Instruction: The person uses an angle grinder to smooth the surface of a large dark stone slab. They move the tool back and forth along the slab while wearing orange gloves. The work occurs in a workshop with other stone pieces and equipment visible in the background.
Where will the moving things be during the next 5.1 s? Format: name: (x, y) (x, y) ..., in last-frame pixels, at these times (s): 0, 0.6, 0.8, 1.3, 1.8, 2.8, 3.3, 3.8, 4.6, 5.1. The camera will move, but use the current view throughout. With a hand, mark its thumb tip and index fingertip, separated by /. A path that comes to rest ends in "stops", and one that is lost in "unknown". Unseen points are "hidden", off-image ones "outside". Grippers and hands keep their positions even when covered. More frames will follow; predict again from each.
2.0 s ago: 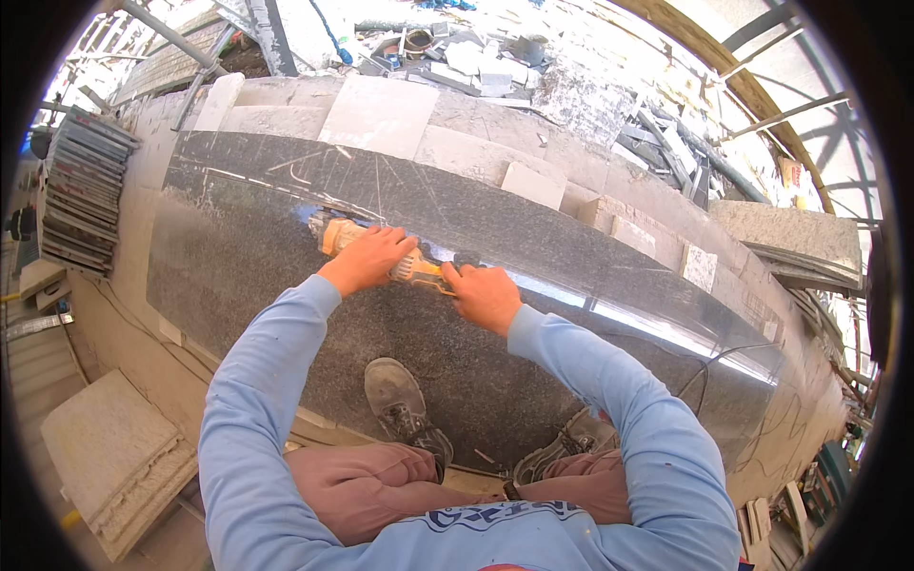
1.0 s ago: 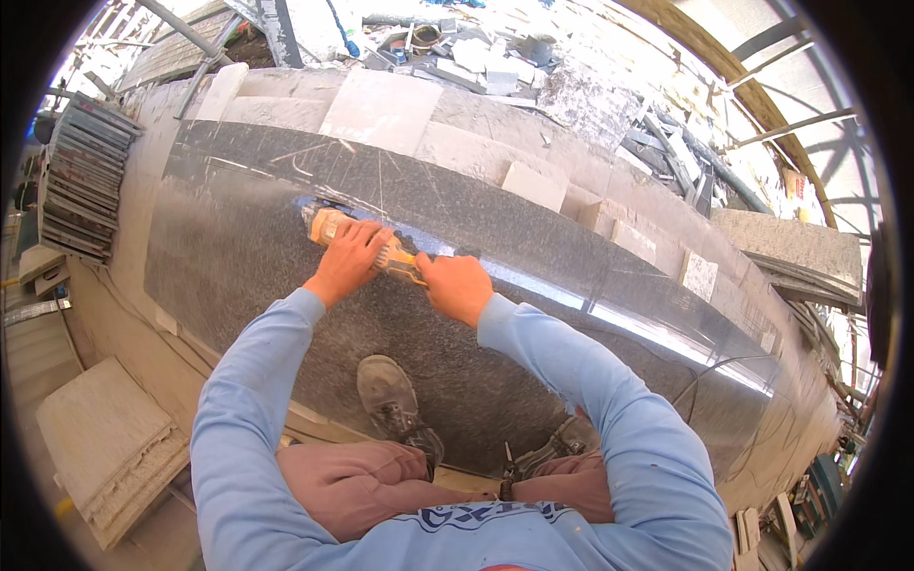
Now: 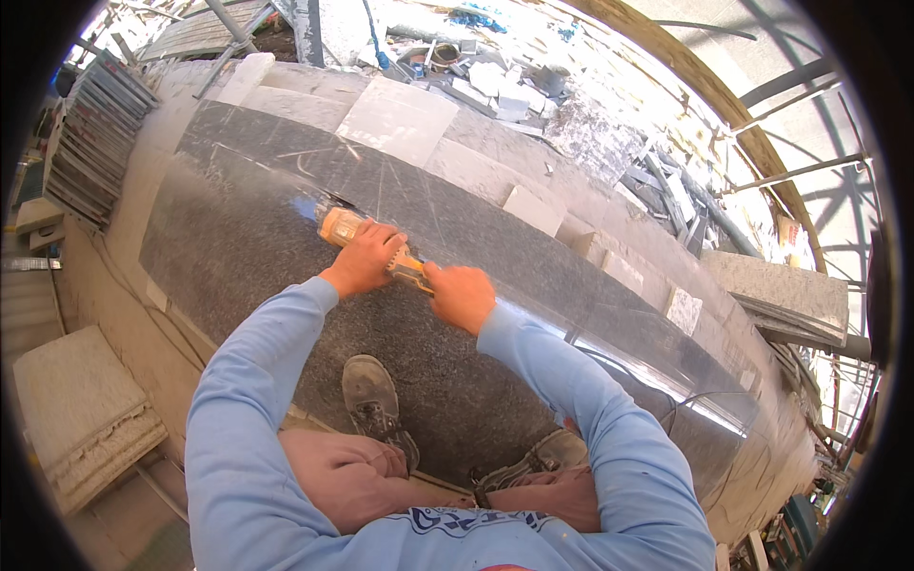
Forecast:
yellow angle grinder: (378, 250) (387, 256) (379, 251) (391, 258) (381, 251) (386, 255) (397, 262) (391, 257) (401, 264) (390, 256)
left hand: (390, 273)/(405, 240) (400, 279)/(415, 248) (391, 272)/(404, 241) (405, 282)/(420, 249) (393, 275)/(408, 244) (400, 280)/(416, 249) (409, 285)/(426, 255) (402, 280)/(419, 251) (412, 288)/(431, 258) (403, 280)/(419, 251)
right hand: (436, 291)/(437, 278) (448, 302)/(448, 288) (436, 292)/(435, 281) (453, 302)/(454, 291) (439, 293)/(439, 282) (447, 301)/(447, 288) (459, 309)/(458, 296) (448, 302)/(449, 288) (464, 311)/(463, 298) (450, 301)/(450, 287)

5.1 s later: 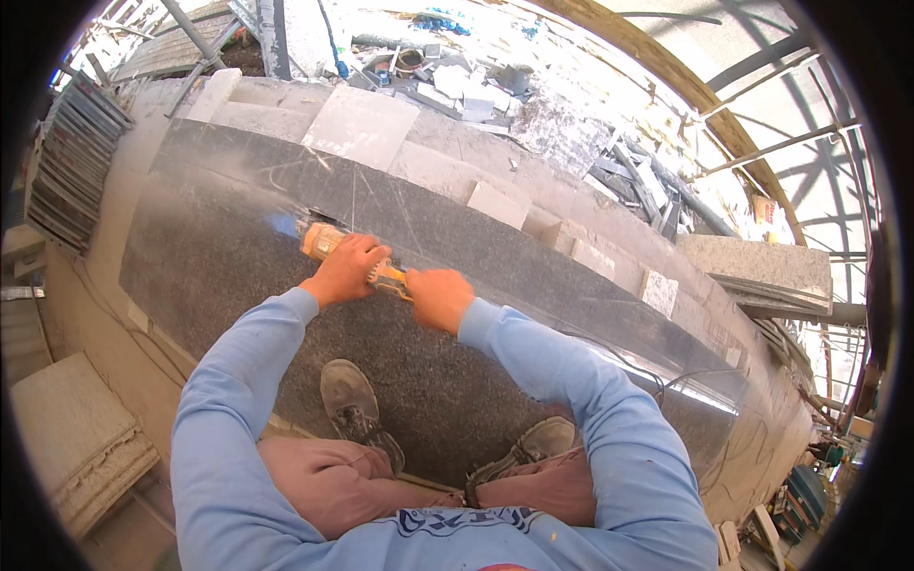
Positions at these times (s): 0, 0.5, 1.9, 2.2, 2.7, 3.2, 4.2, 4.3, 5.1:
yellow angle grinder: (358, 260) (356, 258) (363, 259) (376, 269) (382, 273) (372, 264) stops
left hand: (373, 283)/(387, 253) (372, 282)/(386, 253) (376, 283)/(391, 253) (389, 293)/(406, 262) (395, 296)/(411, 265) (384, 287)/(398, 257) stops
right hand: (420, 300)/(419, 286) (416, 297)/(418, 287) (423, 300)/(423, 288) (438, 312)/(438, 301) (447, 316)/(445, 302) (432, 306)/(432, 293) (432, 310)/(430, 297) (431, 308)/(428, 295) (437, 313)/(432, 298)

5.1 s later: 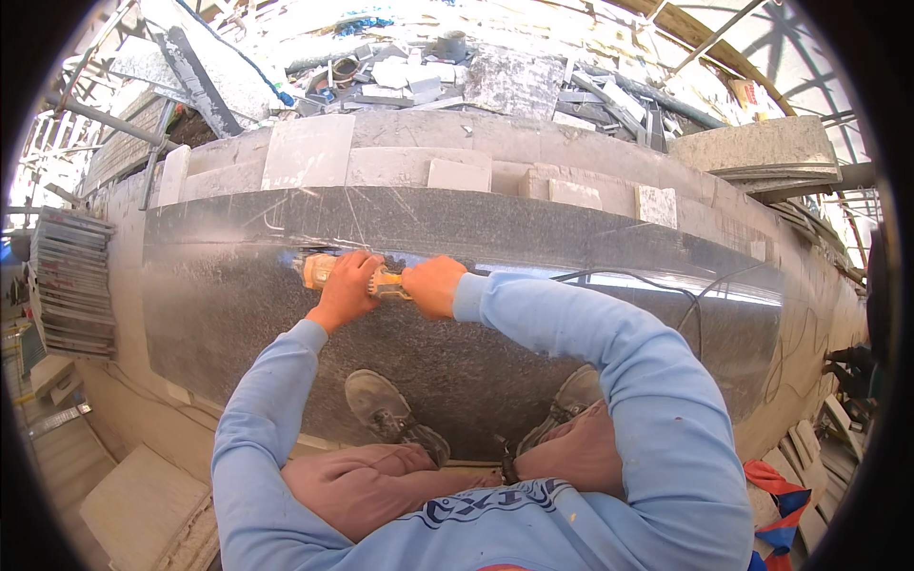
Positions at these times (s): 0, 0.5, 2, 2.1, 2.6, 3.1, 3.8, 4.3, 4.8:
yellow angle grinder: (358, 277) (356, 274) (371, 277) (379, 282) (364, 276) (370, 277) (369, 278) (379, 279) (388, 282)
left hand: (377, 296)/(382, 261) (375, 294)/(380, 260) (387, 298)/(394, 263) (395, 301)/(402, 266) (381, 293)/(388, 257) (388, 297)/(392, 261) (388, 296)/(395, 261) (397, 300)/(404, 264) (407, 303)/(414, 266)
right hand: (429, 299)/(420, 286) (425, 297)/(417, 286) (440, 304)/(432, 291) (449, 307)/(442, 294) (435, 297)/(426, 284) (439, 301)/(429, 286) (441, 300)/(432, 287) (451, 303)/(442, 290) (462, 306)/(454, 293)

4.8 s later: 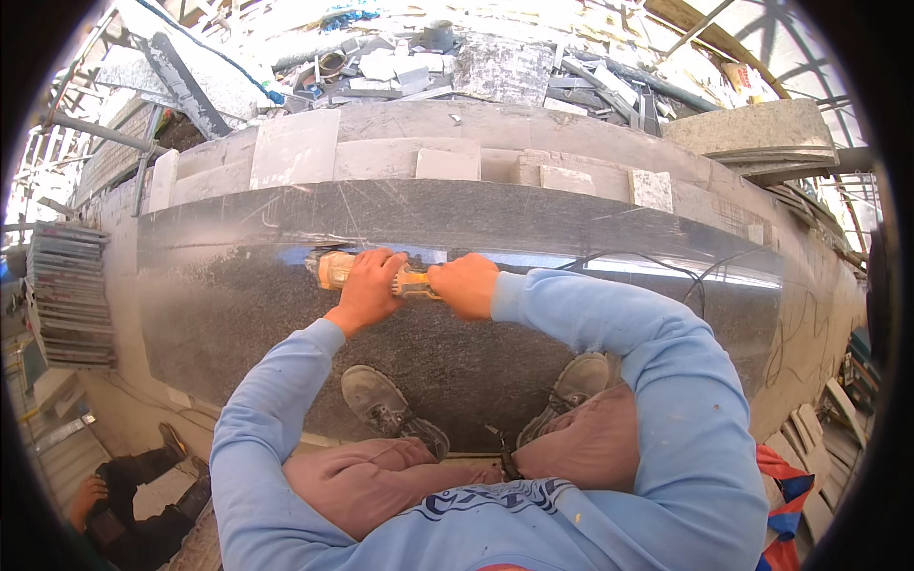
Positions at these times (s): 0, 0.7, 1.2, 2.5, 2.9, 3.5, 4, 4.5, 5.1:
left hand: (398, 297)/(404, 259) (398, 295)/(403, 257) (404, 297)/(410, 258) (415, 288)/(418, 254) (418, 295)/(423, 258) (420, 296)/(426, 260) (416, 295)/(421, 259) (404, 291)/(410, 255) (405, 292)/(411, 256)
right hand: (454, 298)/(445, 285) (453, 296)/(444, 282) (461, 299)/(452, 286) (469, 285)/(462, 274) (476, 295)/(468, 281) (479, 300)/(472, 285) (475, 299)/(465, 284) (462, 295)/(452, 280) (466, 295)/(455, 281)

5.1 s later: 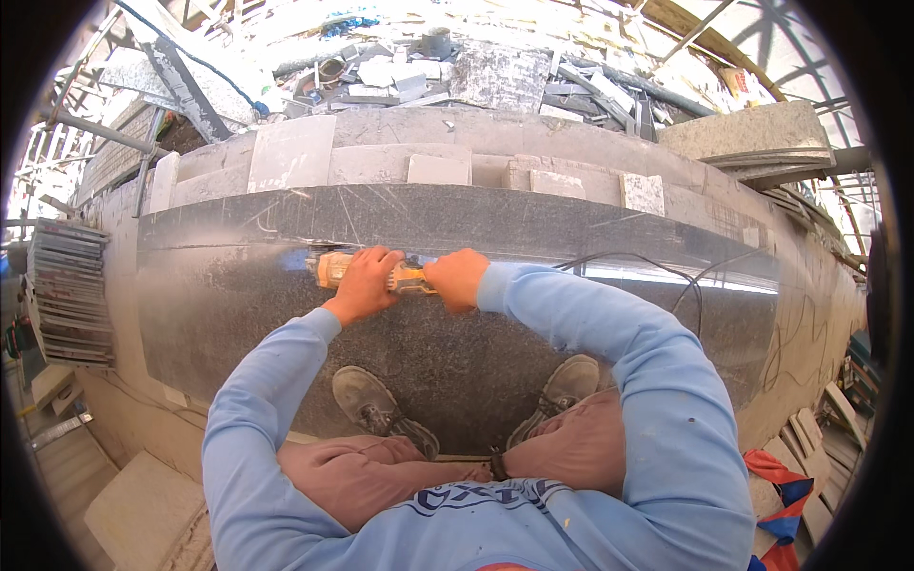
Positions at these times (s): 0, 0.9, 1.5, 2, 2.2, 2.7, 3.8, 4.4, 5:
yellow angle grinder: (376, 273) (401, 286) (402, 278) (409, 279) (396, 276) (406, 276) (397, 276) (405, 280) (410, 280)
left hand: (396, 294)/(402, 259) (423, 307)/(430, 270) (424, 300)/(430, 263) (428, 297)/(436, 262) (420, 294)/(426, 260) (432, 297)/(439, 261) (420, 298)/(427, 263) (428, 301)/(435, 265) (434, 300)/(441, 265)
right hand: (454, 298)/(443, 284) (482, 310)/(473, 296) (481, 301)/(473, 288) (487, 300)/(480, 285) (476, 294)/(469, 280) (488, 291)/(477, 273) (469, 293)/(467, 283) (474, 297)/(476, 287) (481, 297)/(482, 288)

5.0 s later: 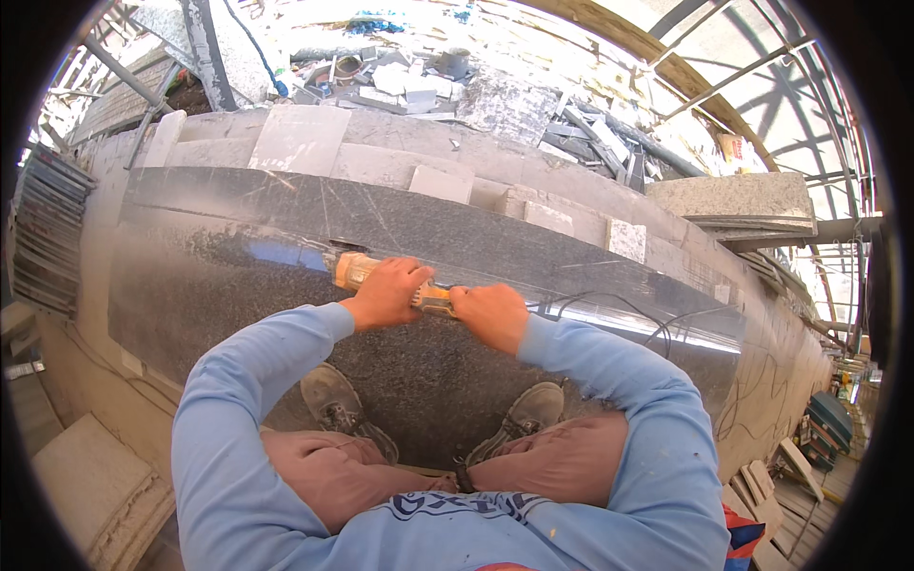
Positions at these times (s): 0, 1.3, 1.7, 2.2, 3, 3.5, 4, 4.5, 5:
yellow angle grinder: (398, 284) (405, 285) (401, 283) (395, 280) (413, 287) (410, 287) (404, 284) (408, 284) (424, 290)
left hand: (417, 308)/(430, 275) (425, 309)/(437, 275) (419, 308)/(432, 275) (413, 305)/(427, 271) (430, 312)/(445, 278) (429, 311)/(444, 277) (423, 309)/(438, 275) (426, 309)/(440, 276) (443, 315)/(457, 280)
right hand: (465, 311)/(468, 302) (475, 312)/(476, 304) (468, 314)/(469, 305) (462, 309)/(461, 299) (483, 317)/(484, 308) (483, 315)/(482, 306) (474, 312)/(474, 302) (478, 311)/(479, 302) (495, 315)/(497, 306)

